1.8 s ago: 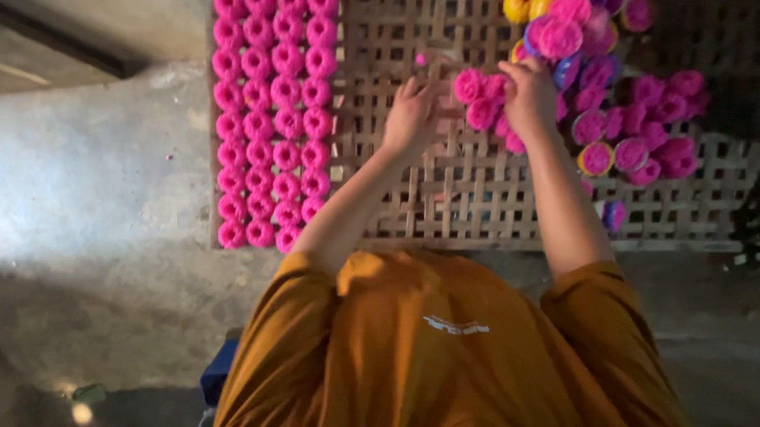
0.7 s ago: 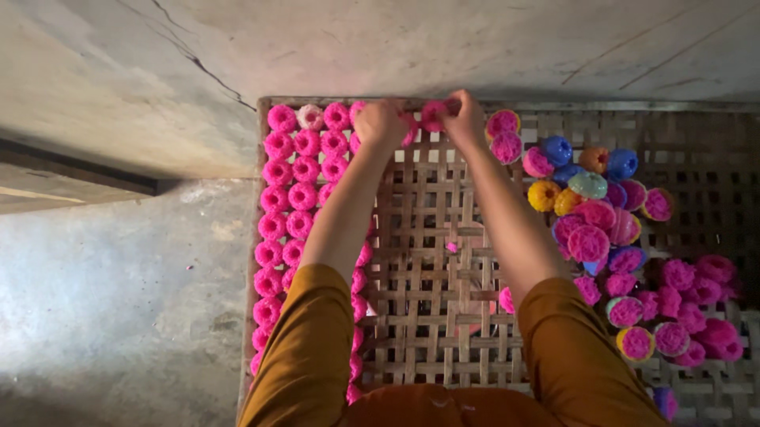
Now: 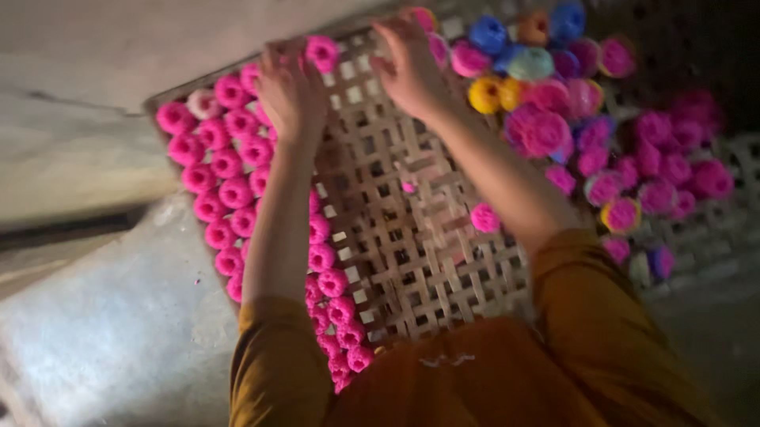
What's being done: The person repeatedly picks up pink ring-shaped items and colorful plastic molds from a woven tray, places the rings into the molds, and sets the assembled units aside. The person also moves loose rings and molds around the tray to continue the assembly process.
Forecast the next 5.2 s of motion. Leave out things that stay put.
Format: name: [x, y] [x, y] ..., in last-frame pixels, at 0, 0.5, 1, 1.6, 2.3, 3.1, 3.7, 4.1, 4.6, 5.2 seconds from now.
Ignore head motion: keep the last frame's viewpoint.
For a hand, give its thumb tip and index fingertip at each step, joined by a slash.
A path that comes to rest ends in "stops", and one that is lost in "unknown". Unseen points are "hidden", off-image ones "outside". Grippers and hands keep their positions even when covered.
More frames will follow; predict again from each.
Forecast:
pink ring: [484, 218] [488, 231] [336, 126] [330, 118] [326, 114] stops
pink ring: hidden [508, 222] [369, 114] [356, 112] [355, 105] stops
pink ring: hidden hidden hidden hidden [425, 201] [340, 137] [344, 126] [338, 145] stops
pink ring: hidden hidden hidden hidden [517, 232] [610, 134] [366, 114] [364, 133] stops
pink ring: [434, 70] [434, 70] [434, 70] [434, 70] [434, 70] [434, 70] [434, 70] [436, 117] [439, 170] [442, 226]
pink ring: [420, 46] [420, 46] [420, 46] [420, 46] [420, 46] [420, 46] [420, 46] [400, 95] hidden hidden
yellow plastic mold: [419, 18] [419, 18] [419, 18] [419, 18] [419, 18] [419, 18] [419, 18] [392, 97] [397, 204] [368, 257]
green plastic mold: [434, 73] [434, 73] [434, 73] [434, 73] [434, 73] [434, 73] [434, 73] [435, 120] [437, 173] [439, 230]
left hand: [313, 66]/[305, 55] [482, 243]/[486, 214] [331, 125]/[327, 113] [322, 117]/[311, 109] [446, 208]/[460, 181] [337, 127]/[332, 109] [335, 118]/[329, 111] [375, 88]/[374, 80] [392, 201]/[414, 185] [381, 244]/[376, 221]
right hand: [378, 62]/[380, 36] [514, 230]/[511, 208] [371, 106]/[376, 89] [354, 103]/[361, 89] [508, 230]/[517, 213] [605, 141]/[623, 123] [368, 112]/[376, 93] [393, 116]/[389, 60] [397, 214]/[402, 199] [437, 236]/[439, 208]

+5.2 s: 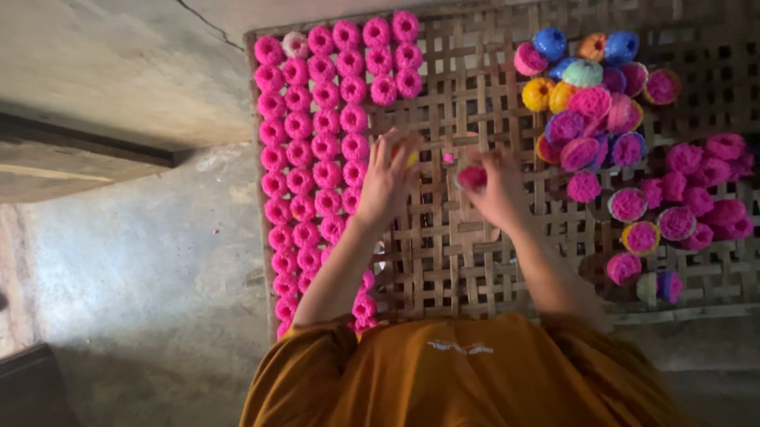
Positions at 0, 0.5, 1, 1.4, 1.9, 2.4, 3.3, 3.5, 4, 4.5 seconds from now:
pink ring: [471, 178] [402, 181] [397, 165] [410, 122] [391, 110] stops
pink ring: hidden hidden hidden hidden hidden hidden hidden hidden [421, 171] [419, 186]
yellow plastic mold: [410, 158] [388, 194] [380, 191] [359, 168] [358, 167] [357, 165] [368, 151] [383, 176] [395, 174] [390, 179]
green plastic mold: [468, 179] [392, 188] [387, 187] [375, 181] [371, 178] [369, 176] [383, 161] [392, 169] [404, 188] [399, 197]
blue plastic mold: [549, 44] [549, 44] [549, 44] [549, 44] [549, 44] [549, 44] [549, 44] [505, 84] [418, 165] [414, 183]
pink plastic mold: [531, 58] [531, 58] [531, 58] [531, 58] [531, 58] [531, 58] [531, 58] [531, 58] [446, 161] [427, 209]
left hand: [419, 162]/[422, 134] [379, 166]/[403, 157] [375, 166]/[390, 157] [369, 160]/[370, 153] [368, 158]/[366, 152] [366, 157]/[366, 150] [374, 144]/[379, 137] [378, 152]/[387, 148] [408, 171]/[416, 162] [400, 179]/[410, 168]
right hand: [465, 184]/[473, 156] [411, 192]/[412, 173] [418, 156]/[414, 152] [415, 123]/[426, 109] [399, 92]/[406, 83] [397, 77]/[385, 67] [449, 83]/[466, 65] [527, 70]/[556, 12] [446, 172]/[434, 144] [415, 197]/[421, 179]

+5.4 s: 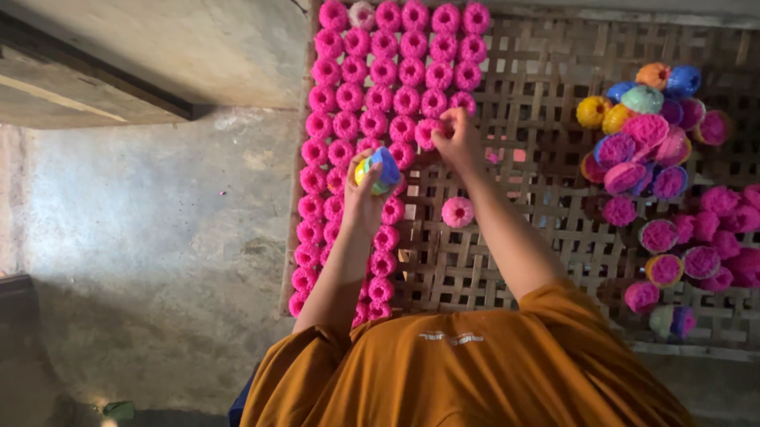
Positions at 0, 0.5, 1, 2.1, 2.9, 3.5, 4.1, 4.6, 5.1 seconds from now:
pink ring: [457, 212] [442, 201] [423, 185] [445, 176] [457, 139] stops
pink ring: hidden hidden hidden hidden hidden [447, 216] [431, 221] [437, 166] [422, 156]
yellow plastic mold: [362, 173] [370, 171] hidden [397, 176] [383, 180] [387, 198] [391, 217] [358, 192] hidden
green plastic mold: [370, 177] [382, 182] hidden [405, 174] [390, 178] hidden hidden [364, 191] hidden
blue plastic mold: [384, 167] [395, 168] [413, 202] [409, 172] [394, 179] [431, 218] [403, 214] [368, 187] [400, 207]
pink plastic mold: [457, 212] [451, 208] [417, 192] [423, 176] [419, 181] hidden hidden [377, 195] hidden
yellow plastic mold: [593, 113] [593, 113] [593, 113] [593, 113] [593, 113] [438, 207] [416, 222] [386, 193] [412, 188]
mint green plastic mold: [642, 100] [642, 100] [642, 100] [642, 100] [642, 100] [642, 100] [642, 100] [642, 100] [629, 85]
left hand: [377, 168]/[370, 155] [382, 169]/[385, 157] [400, 183]/[422, 165] [418, 181]/[410, 163] [402, 178]/[395, 163] [418, 196]/[446, 185] [409, 210]/[405, 198] [382, 191]/[362, 174] [393, 190]/[391, 171]
right hand: [431, 131]/[443, 116] [451, 212]/[445, 177] [430, 205]/[428, 175] [461, 167]/[451, 162] [525, 104]/[533, 76] [445, 236]/[458, 200] [446, 204]/[446, 192] [439, 161]/[453, 150] [577, 104]/[579, 73]

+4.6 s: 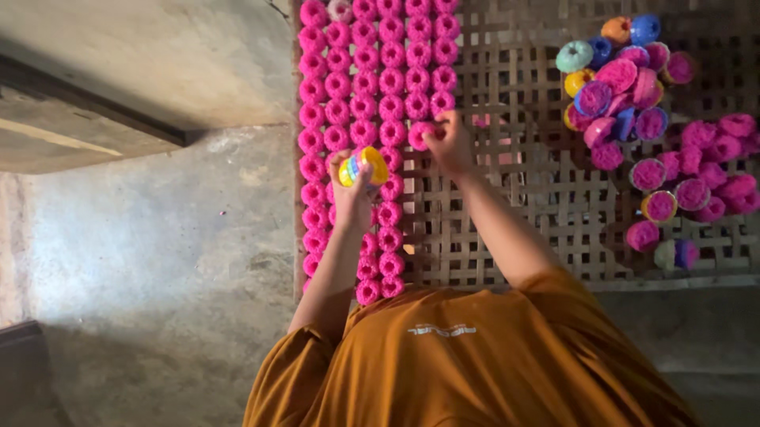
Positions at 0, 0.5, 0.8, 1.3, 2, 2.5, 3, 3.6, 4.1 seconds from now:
pink ring: [444, 78] [444, 78] [444, 78] [444, 78] [444, 78] [444, 78] [444, 78] [444, 78] [434, 94]
pink ring: [422, 135] [404, 133] stops
pink ring: hidden hidden [451, 115] [405, 184] [412, 175] [431, 183] [435, 171] [437, 132] [432, 140]
yellow plastic mold: [346, 172] hidden hidden hidden hidden hidden [380, 169] hidden hidden
blue plastic mold: [356, 167] [391, 182] [413, 179] [406, 178] [396, 176] [404, 180] [394, 179] [388, 158] [385, 168]
pink plastic mold: [362, 166] hidden hidden hidden hidden hidden [401, 176] hidden hidden
yellow plastic mold: [373, 166] [399, 159] [419, 158] [415, 163] [409, 171] [417, 178] [409, 175] [399, 157] [396, 166]
mint green plastic mold: [574, 56] [609, 17] [449, 103] [428, 134] [401, 174] [421, 182] [422, 174] [422, 158] [419, 161]
left hand: [369, 167]/[348, 154] [381, 165]/[376, 147] [403, 157]/[410, 145] [407, 175]/[412, 171] [410, 174]/[410, 161] [432, 192]/[420, 165] [424, 189]/[405, 162] [410, 155]/[401, 143] [400, 163]/[396, 153]
right hand: [424, 133]/[436, 120] [554, 57]/[553, 25] [468, 131]/[461, 113] [419, 197]/[416, 185] [420, 184]/[419, 183] [418, 194]/[429, 178] [424, 175]/[422, 166] [436, 132]/[446, 128] [435, 91]/[438, 89]

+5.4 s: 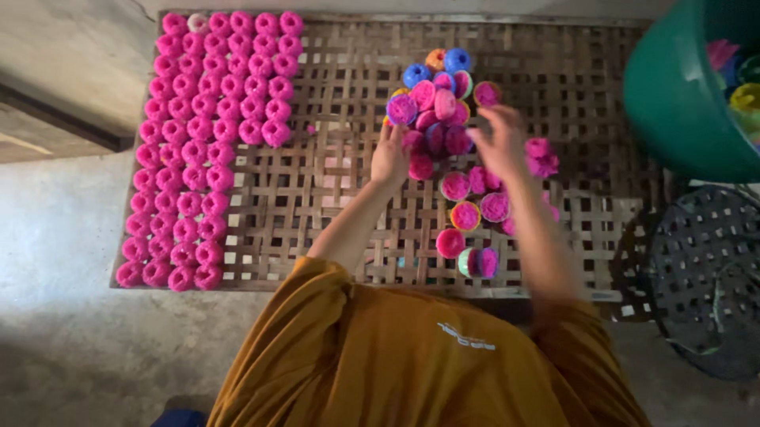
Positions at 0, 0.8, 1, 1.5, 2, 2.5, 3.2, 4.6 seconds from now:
pink plastic mold: hidden [293, 211] [297, 225] [288, 211] [292, 218] [271, 196] [283, 200] [284, 214]
blue plastic mold: hidden [216, 162] [216, 162] [216, 162] [216, 162] [291, 164] [258, 187] [242, 227]
yellow plastic mold: hidden [293, 151] [293, 151] [293, 151] [293, 151] [293, 151] [307, 184] [349, 202]
left hand: [409, 149]/[405, 130] [286, 207]/[304, 186] [290, 213]/[303, 191] [286, 216]/[293, 189] [289, 234]/[294, 200] [293, 203]/[293, 190] [286, 216]/[282, 191] [286, 223]/[284, 201]
right hand: [486, 129]/[494, 106] [292, 220]/[291, 202] [293, 223]/[289, 214] [299, 219]/[289, 211] [302, 219]/[310, 209] [356, 181]/[358, 163] [346, 194]/[364, 167] [334, 240]/[347, 228]

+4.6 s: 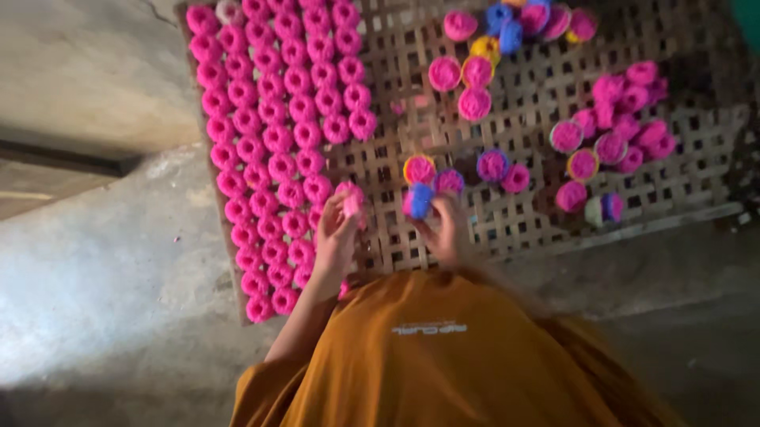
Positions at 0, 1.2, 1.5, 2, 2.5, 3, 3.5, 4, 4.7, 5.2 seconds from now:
pink ring: [407, 204] [388, 216] stops
pink ring: [419, 170] hidden hidden [408, 83] [344, 189] stops
pink ring: [449, 183] [449, 183] [449, 183] [449, 183] [439, 235] [420, 221] [387, 222] [384, 219] [381, 184] [351, 139]
pink plastic mold: [350, 199] [349, 195] [351, 192] [345, 175] hidden hidden hidden hidden hidden hidden
blue plastic mold: [419, 200] [367, 215] [370, 210] [372, 187] [386, 236] [355, 218] [337, 227] hidden hidden hidden
yellow plastic mold: [419, 170] [423, 159] [425, 158] [438, 140] [388, 254] [378, 225] [379, 237] [365, 224] [345, 206] hidden
blue plastic mold: [449, 183] [449, 183] [449, 183] [449, 183] [435, 236] [406, 226] [366, 234] [360, 231] [341, 210] [304, 215]
left hand: [355, 209]/[346, 186] [341, 192]/[354, 183] [342, 184]/[352, 176] [346, 182]/[360, 176] [372, 220]/[392, 213] [352, 208]/[364, 196] [363, 209]/[375, 192] [361, 207]/[375, 194] [343, 199]/[340, 189] [305, 210]/[298, 202]
right hand: [411, 213]/[425, 197] [418, 161]/[428, 127] [415, 172]/[431, 131] [424, 159]/[443, 124] [439, 225]/[436, 216] [428, 211]/[421, 204] [391, 241]/[381, 204] [385, 245]/[381, 199] [401, 177]/[393, 176] [347, 141]/[359, 127]

